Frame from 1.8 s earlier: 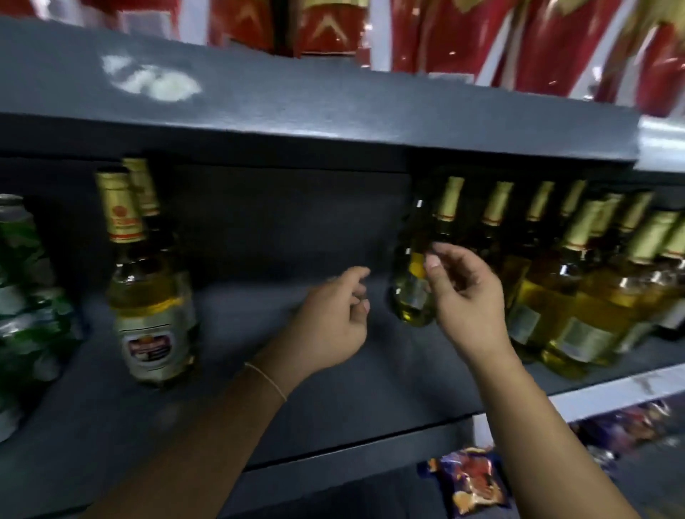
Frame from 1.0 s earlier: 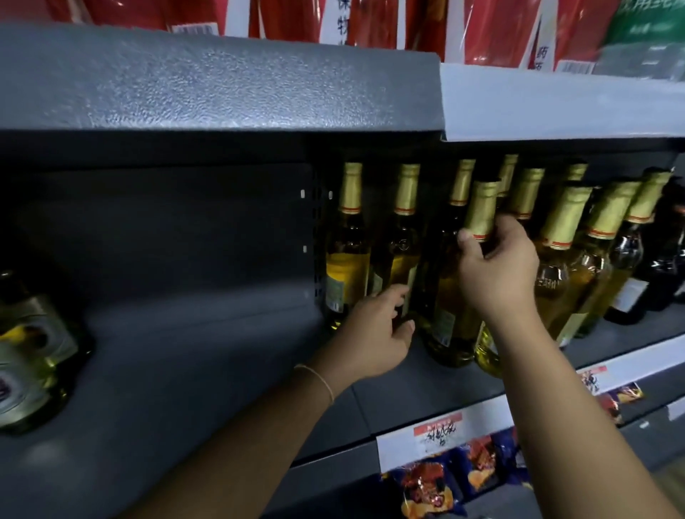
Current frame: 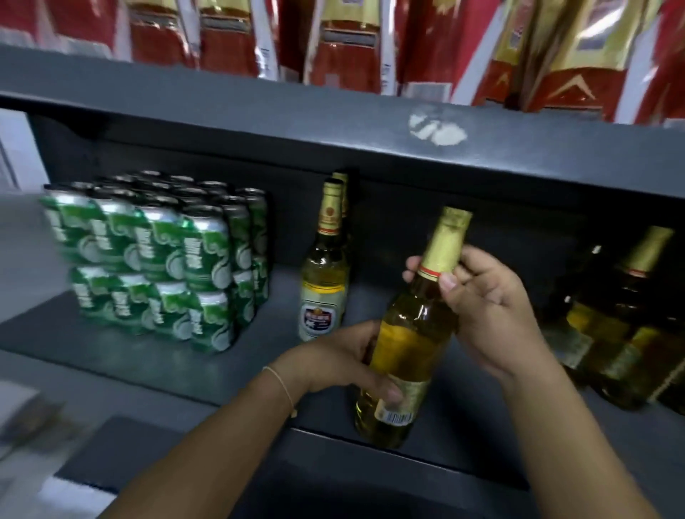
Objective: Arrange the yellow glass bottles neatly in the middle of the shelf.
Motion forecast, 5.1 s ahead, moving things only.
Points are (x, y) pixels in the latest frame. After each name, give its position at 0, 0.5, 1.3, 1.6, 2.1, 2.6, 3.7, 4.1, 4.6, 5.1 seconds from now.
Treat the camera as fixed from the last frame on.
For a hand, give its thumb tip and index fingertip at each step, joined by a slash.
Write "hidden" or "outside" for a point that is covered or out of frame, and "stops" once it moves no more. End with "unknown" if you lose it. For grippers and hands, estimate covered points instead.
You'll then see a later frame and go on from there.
yellow glass beer bottle: (412, 334) (319, 312) (319, 306) (322, 304) (327, 301) (327, 299) (306, 314) stops
yellow glass beer bottle: outside outside outside outside outside outside outside outside outside (549, 349)
left hand: (395, 398)/(410, 345) (324, 373)/(315, 321) (300, 395)/(305, 341) (307, 399)/(302, 345) (306, 401)/(297, 338) (305, 400)/(297, 342) (668, 380)/(674, 338) outside outside (498, 357)/(511, 310)
right hand: (439, 279)/(427, 251) (327, 259)/(321, 232) (321, 317)/(334, 292) (315, 364)/(325, 334) (324, 360)/(325, 334) (322, 361)/(325, 333) outside outside outside (560, 293)/(566, 290)

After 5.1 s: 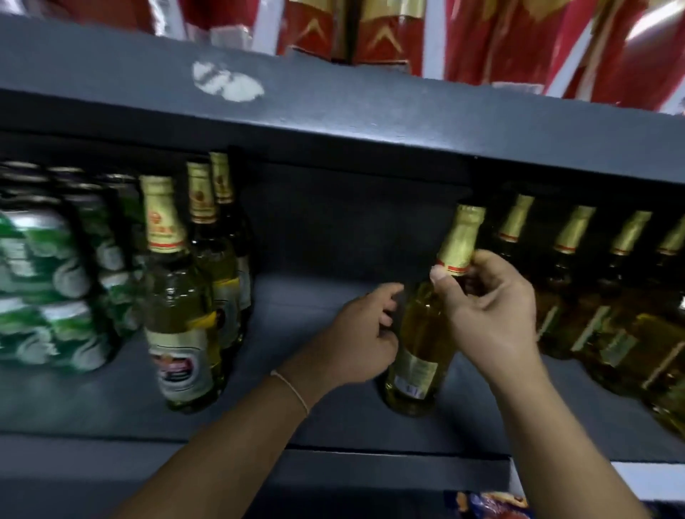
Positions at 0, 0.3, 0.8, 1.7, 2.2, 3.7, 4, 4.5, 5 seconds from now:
yellow glass beer bottle: (430, 321) (322, 293) (288, 271) (300, 261) (297, 256) (290, 237) stops
yellow glass beer bottle: (501, 251) (501, 251) (501, 251) (501, 251) (501, 251) (501, 251) (501, 251) (487, 282) (474, 288)
left hand: (390, 335)/(402, 286) (314, 325)/(324, 280) (305, 323)/(269, 272) (301, 315)/(263, 288) (290, 332)/(286, 297) (306, 327)/(310, 322) (403, 294)/(409, 270) (460, 300)/(472, 277) (442, 309)/(433, 273)
right hand: (436, 265)/(442, 261) (329, 242)/(341, 242) (288, 226)/(312, 222) (281, 267)/(306, 231) (293, 294)/(312, 257) (343, 266)/(362, 248) (475, 241)/(488, 231) (495, 244)/(508, 237) (471, 236)/(482, 227)

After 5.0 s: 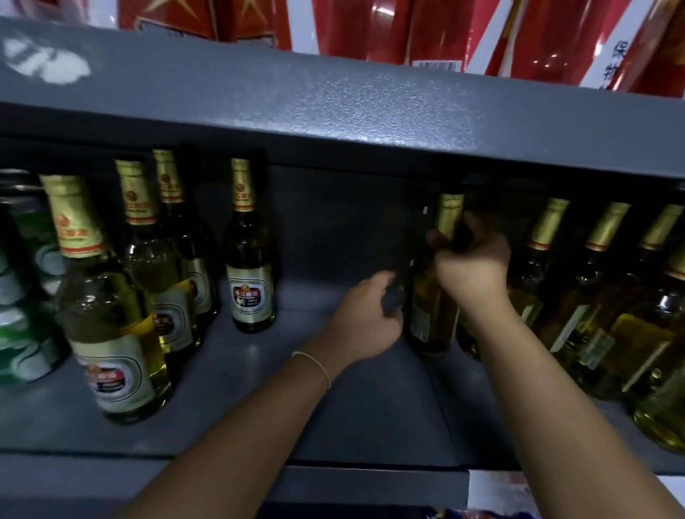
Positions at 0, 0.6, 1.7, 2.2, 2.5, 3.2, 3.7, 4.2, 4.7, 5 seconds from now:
yellow glass beer bottle: (435, 287) (281, 299) (223, 285) (232, 291) (234, 288) (237, 279) (240, 275) (230, 276) stops
left hand: (399, 310)/(394, 272) (294, 348)/(283, 293) (251, 339)/(211, 293) (242, 375)/(206, 307) (248, 368)/(221, 323) (235, 360)/(199, 314) (236, 356)/(207, 314) (239, 380)/(236, 340) (406, 313)/(406, 272) (481, 300)/(482, 261)
right hand: (428, 232)/(442, 222) (285, 229)/(282, 202) (163, 305)/(228, 256) (245, 301)/(241, 264) (245, 298)/(253, 286) (244, 332)/(251, 297) (243, 340)/(252, 308) (254, 332)/(269, 310) (460, 283)/(461, 277) (538, 259)/(549, 249)

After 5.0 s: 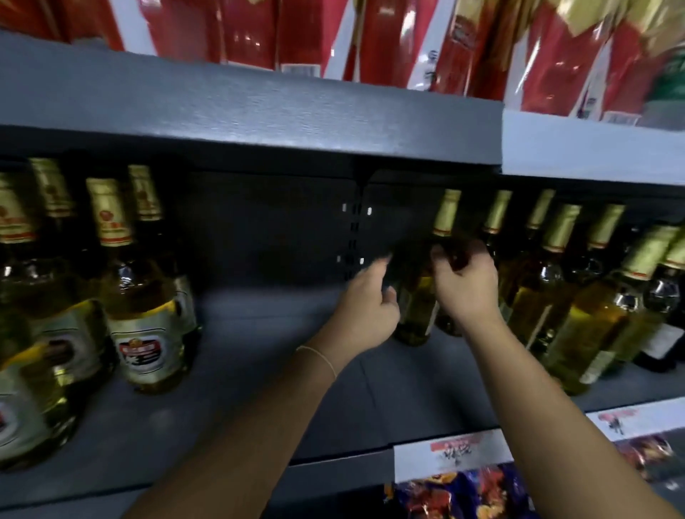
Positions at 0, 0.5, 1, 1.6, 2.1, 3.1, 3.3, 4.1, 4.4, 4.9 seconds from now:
yellow glass beer bottle: (427, 276) (419, 279) (323, 295) (156, 342) (116, 344) (136, 327) (138, 325) (119, 327) (93, 333) (93, 333)
left hand: (391, 287)/(391, 251) (378, 299)/(377, 263) (329, 346)/(316, 293) (173, 406)/(150, 327) (136, 435)/(118, 372) (132, 429)/(113, 366) (135, 428)/(115, 366) (109, 456)/(105, 412) (123, 413)/(145, 401) (363, 321)/(373, 279)
right hand: (437, 244)/(447, 234) (420, 242)/(427, 234) (295, 252)/(315, 244) (78, 284)/(139, 275) (5, 288)/(76, 278) (106, 408)/(148, 348) (117, 411)/(155, 347) (109, 408)/(151, 349) (175, 382)/(188, 342) (406, 312)/(404, 283)

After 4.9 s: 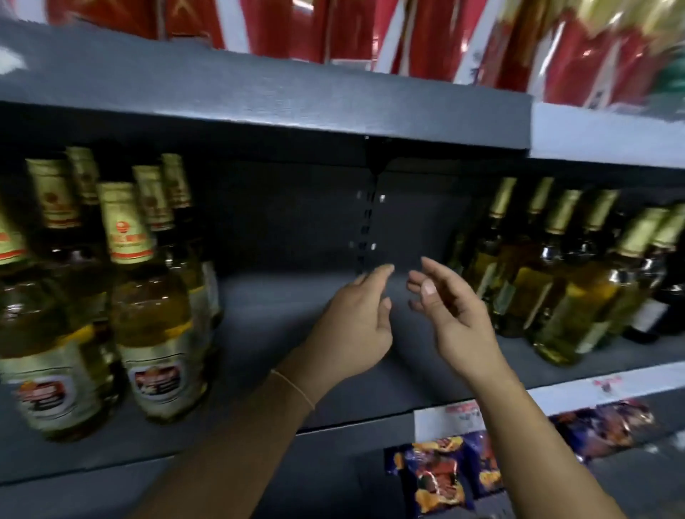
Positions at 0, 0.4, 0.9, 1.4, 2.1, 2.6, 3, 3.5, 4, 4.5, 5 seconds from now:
yellow glass beer bottle: (594, 297) (594, 297) (587, 295) (518, 288) (302, 287) (265, 275) (253, 257) (254, 251) (251, 248) stops
left hand: (386, 297)/(392, 259) (496, 293)/(504, 257) (527, 312)/(531, 277) (484, 326)/(464, 272) (316, 352)/(295, 302) (292, 323)/(255, 285) (287, 302)/(245, 278) (270, 313)/(239, 294) (265, 308)/(242, 292) (266, 310)/(239, 296) (284, 332)/(253, 308)
right hand: (424, 288)/(420, 263) (608, 262)/(619, 253) (571, 269)/(612, 256) (505, 268)/(522, 244) (290, 283)/(294, 242) (268, 271)/(275, 224) (245, 290)/(256, 234) (250, 274)/(263, 239) (255, 294)/(260, 265) (253, 294)/(260, 268) (265, 274)/(273, 257)

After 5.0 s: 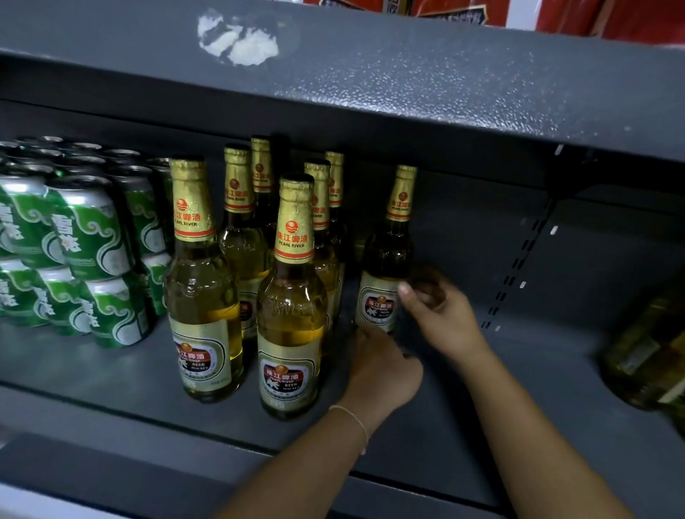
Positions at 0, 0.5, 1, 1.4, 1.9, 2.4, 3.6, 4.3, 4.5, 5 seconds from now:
yellow glass beer bottle: outside outside outside outside (684, 368) (475, 336) (388, 308) (380, 289) stops
left hand: (407, 360)/(376, 321) (540, 293)/(541, 284) outside outside (675, 434)/(632, 360) (509, 399)/(450, 307) (400, 392)/(369, 331) (374, 369)/(342, 323) (373, 371)/(342, 321) (371, 382)/(341, 320)
right hand: (400, 291)/(409, 272) (625, 294)/(628, 284) outside outside (651, 312)/(665, 323) (452, 265)/(495, 284) (382, 334)/(407, 272) (373, 345)/(394, 300) (371, 361)/(391, 313) (374, 356)/(389, 315)

